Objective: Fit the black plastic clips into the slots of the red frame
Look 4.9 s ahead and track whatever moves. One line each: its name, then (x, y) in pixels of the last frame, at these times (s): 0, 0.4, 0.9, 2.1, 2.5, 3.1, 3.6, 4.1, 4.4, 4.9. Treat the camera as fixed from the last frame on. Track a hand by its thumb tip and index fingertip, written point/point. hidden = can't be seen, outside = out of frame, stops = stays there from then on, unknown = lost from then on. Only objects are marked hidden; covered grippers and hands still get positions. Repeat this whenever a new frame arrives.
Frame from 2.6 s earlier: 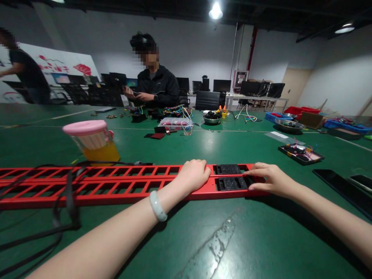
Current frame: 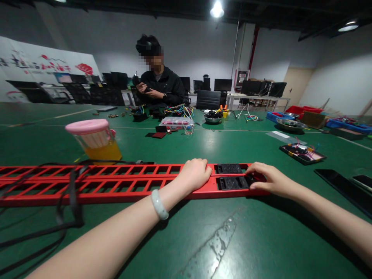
row of black plastic clips: (230, 168) (230, 168) (230, 168) (230, 168) (230, 168) (230, 168) (230, 168) (223, 168) (224, 166) (227, 161)
right hand: (251, 188)/(246, 177) (250, 188)/(246, 177) (248, 188)/(244, 177) (249, 190)/(245, 178) (249, 190)/(243, 177) (250, 193)/(241, 178) (245, 170)/(241, 163) (216, 170)/(224, 168) (218, 168)/(228, 164) (223, 156)/(228, 165)

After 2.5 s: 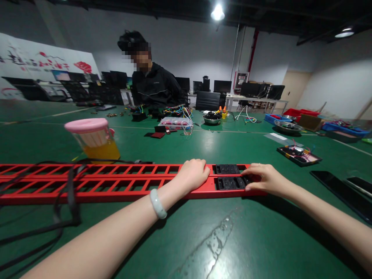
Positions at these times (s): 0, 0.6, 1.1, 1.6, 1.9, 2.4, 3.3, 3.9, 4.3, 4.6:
row of black plastic clips: (227, 169) (227, 169) (227, 169) (221, 169) (222, 167) (225, 162) (256, 160) stops
small bunch of black plastic clips: (245, 181) (243, 183) (243, 183) (243, 183) (243, 183) (243, 183) (243, 183) (236, 180) (265, 168) (283, 174)
right hand: (246, 190)/(241, 178) (247, 194)/(239, 179) (242, 171)/(239, 164) (214, 171)/(222, 169) (216, 169)/(226, 165) (222, 157)/(227, 166) (257, 151)/(262, 151) (236, 180)/(239, 174) (264, 165)/(262, 167) (285, 170)/(284, 174)

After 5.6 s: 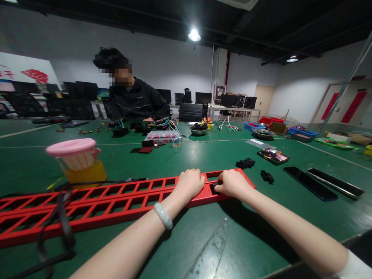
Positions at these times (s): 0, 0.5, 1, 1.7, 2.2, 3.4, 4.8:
row of black plastic clips: (218, 187) (234, 169) (259, 172) (258, 174) (256, 175) (264, 173) (273, 158)
left hand: (202, 175)/(199, 178) (203, 175)/(199, 178) (203, 174)/(199, 178) (203, 175)/(199, 178) (202, 175)/(198, 179) (197, 174)/(202, 168) (189, 181)/(194, 181)
right hand: (217, 188)/(222, 186) (232, 163)/(233, 171) (255, 171)/(257, 170) (257, 175)/(254, 172) (255, 171)/(251, 171) (260, 169)/(258, 173) unknown

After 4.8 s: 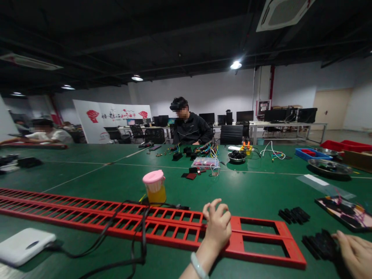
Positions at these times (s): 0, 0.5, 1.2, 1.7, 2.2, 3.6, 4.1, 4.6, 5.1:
single black plastic clip: hidden hidden hidden hidden hidden (290, 207) (292, 210) (295, 216) (297, 219)
left hand: (226, 220)/(231, 221) (223, 217)/(227, 219) (225, 212)/(229, 213) (232, 208)/(234, 209) (233, 209)/(235, 211) (233, 211)/(236, 213) (233, 212)/(238, 215) (240, 220)/(243, 220) (245, 220)/(248, 221)

